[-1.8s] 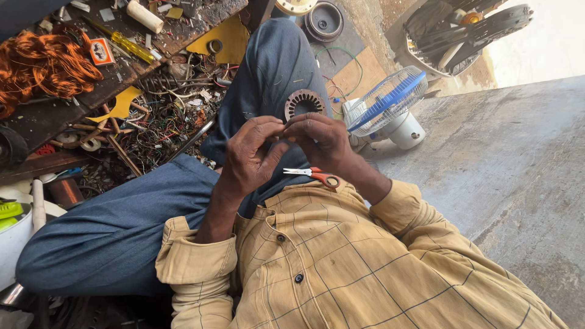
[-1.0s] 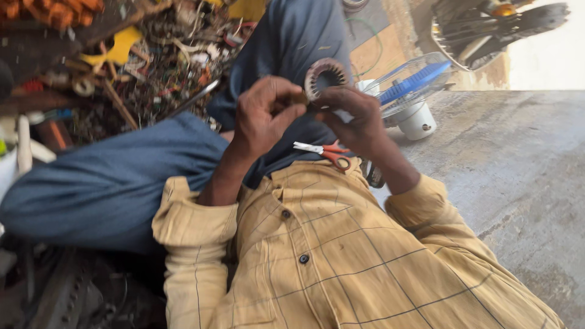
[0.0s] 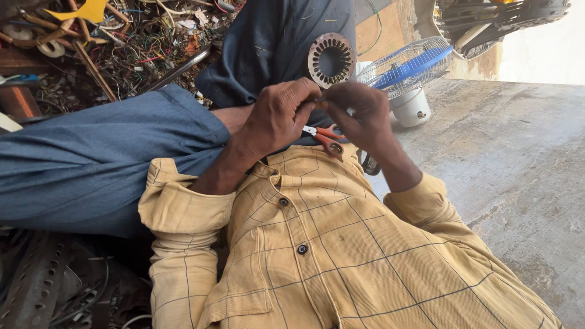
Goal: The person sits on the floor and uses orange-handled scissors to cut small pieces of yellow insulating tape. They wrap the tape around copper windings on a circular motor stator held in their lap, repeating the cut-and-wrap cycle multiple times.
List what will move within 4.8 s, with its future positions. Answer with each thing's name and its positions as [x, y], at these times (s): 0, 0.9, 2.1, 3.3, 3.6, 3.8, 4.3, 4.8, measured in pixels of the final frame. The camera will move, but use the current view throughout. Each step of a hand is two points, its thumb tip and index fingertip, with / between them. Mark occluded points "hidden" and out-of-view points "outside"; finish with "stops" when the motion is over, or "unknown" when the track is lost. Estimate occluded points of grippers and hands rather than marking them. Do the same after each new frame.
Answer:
round slotted motor stator: [331, 60] [326, 60] [315, 65] stops
small yellow insulation piece: [319, 100] [299, 74] hidden [289, 64] [290, 63] [294, 64] [290, 65] hidden
left hand: [313, 99]/[313, 92] [296, 77]/[296, 67] [290, 67]/[289, 62] [283, 65]/[283, 54] [285, 67]/[286, 59] [288, 68]/[287, 60] [285, 65]/[281, 62] [283, 61]/[284, 56]
right hand: [324, 106]/[325, 96] [309, 87]/[336, 27] [349, 44]/[303, 41] [345, 40]/[299, 41] [341, 43]/[299, 40] [340, 45]/[299, 42] stops

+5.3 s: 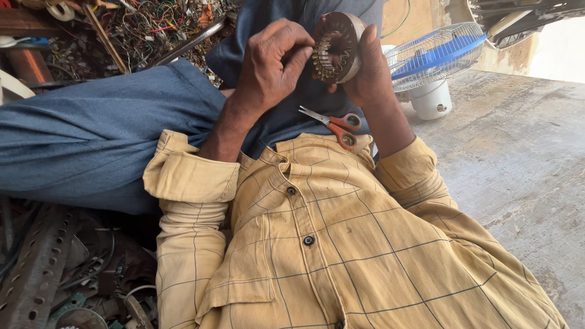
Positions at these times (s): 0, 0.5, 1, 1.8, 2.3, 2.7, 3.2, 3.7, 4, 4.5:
round slotted motor stator: [338, 48] [331, 26] [343, 40] [352, 44] [347, 52] [344, 55] [351, 59] [350, 65] [355, 115] [369, 83]
orange-handled scissors: [334, 124] [334, 124] [334, 124] [334, 124] [334, 124] [334, 124] [334, 124] [334, 124] [334, 124] [335, 140]
left hand: [315, 50]/[310, 41] [328, 71]/[324, 39] [336, 82]/[332, 44] [336, 84]/[337, 29] [323, 47]/[318, 9] [325, 43]/[321, 10] [327, 48]/[325, 26] [351, 102]/[353, 64] [350, 123]/[364, 111] [324, 130]/[329, 115]
right hand: [381, 30]/[329, 21] [345, 36]/[335, 14] [340, 40]/[336, 23] [343, 42]/[339, 24] [340, 46]/[335, 20] [339, 46]/[333, 22] [345, 46]/[337, 29] [343, 59]/[344, 43] [357, 88]/[336, 83] [371, 75]/[354, 57]

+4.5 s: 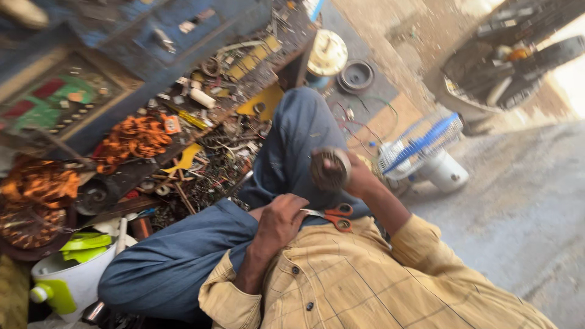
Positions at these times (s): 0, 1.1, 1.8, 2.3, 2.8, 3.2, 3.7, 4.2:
round slotted motor stator: [331, 168] [320, 145] [321, 144] [320, 146] [320, 149] [320, 151] [321, 150] [314, 160]
orange-handled scissors: [329, 216] [269, 153] [281, 151] [282, 151] [272, 152] [287, 144] [259, 157] [296, 188]
left hand: [306, 210]/[304, 199] [279, 153]/[277, 147] [294, 146]/[292, 141] [294, 144]/[294, 143] [288, 144]/[290, 142] [295, 144]/[295, 141] [270, 152]/[272, 152] [289, 169]/[287, 164]
right hand: [327, 164]/[316, 156] [313, 145]/[310, 130] [313, 143]/[310, 130] [313, 146]/[312, 131] [313, 145]/[313, 131] [312, 148]/[310, 138] [314, 149]/[312, 137] [307, 162]/[311, 147]

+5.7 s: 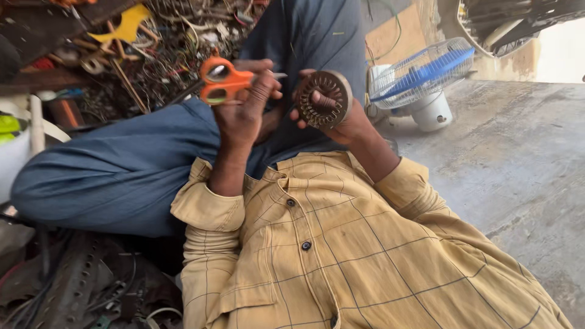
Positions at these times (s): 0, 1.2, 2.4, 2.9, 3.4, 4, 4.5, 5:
round slotted motor stator: [324, 99] [320, 94] [325, 73] stops
orange-handled scissors: [234, 80] [268, 86] hidden hidden hidden hidden hidden hidden
left hand: [268, 79]/[266, 68] [293, 88]/[289, 82] [325, 144]/[323, 137] [298, 127]/[298, 118] [208, 112]/[201, 105] [215, 112]/[218, 101] stops
right hand: [316, 95]/[302, 76] [313, 88]/[308, 68] [339, 136]/[339, 109] [323, 141]/[320, 134] [324, 150]/[325, 141] [313, 144]/[321, 137] [311, 142]/[326, 138] [310, 141]/[327, 139]

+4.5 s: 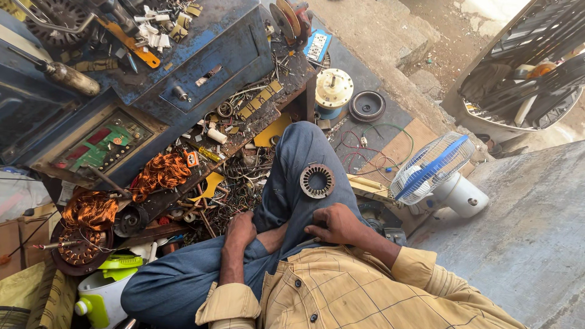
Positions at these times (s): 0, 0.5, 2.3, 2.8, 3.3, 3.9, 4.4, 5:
right hand: [308, 232]/[321, 227] [307, 232]/[322, 227] [308, 225]/[326, 226] [299, 214]/[317, 215] [320, 232]/[319, 223] [283, 219]/[275, 207] [287, 226]/[272, 204] [285, 234]/[274, 209]

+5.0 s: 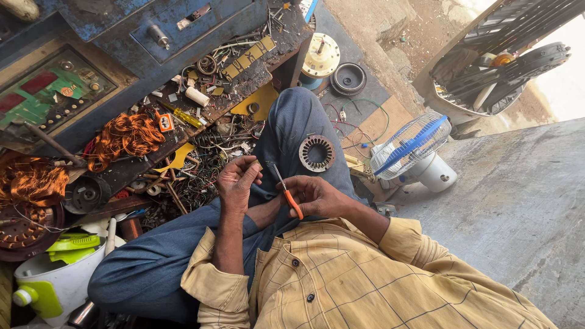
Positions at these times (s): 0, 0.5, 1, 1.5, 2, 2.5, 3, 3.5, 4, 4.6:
orange-handled scissors: [287, 194] [281, 189] [284, 187] [284, 187] [288, 180] [288, 177] [288, 176] [288, 175] [288, 173] [280, 183]
small yellow insulation piece: hidden hidden hidden hidden [265, 171] [264, 165] [265, 168] [266, 168] [260, 166] [252, 163]
left hand: [257, 166]/[254, 160] [256, 167]/[251, 160] [259, 161]/[254, 157] [258, 164]/[255, 160] [260, 169]/[259, 162] [260, 166]/[256, 159] [261, 166]/[259, 158] [262, 166]/[259, 158] [258, 169]/[256, 163] [255, 163]/[242, 154]
right hand: [293, 214]/[278, 188] [286, 208]/[274, 184] [290, 204]/[275, 181] [290, 205]/[276, 181] [293, 195]/[281, 169] [291, 194]/[279, 168] [292, 192]/[281, 166] [292, 192]/[280, 165] [294, 193]/[279, 170] [289, 202]/[270, 178]

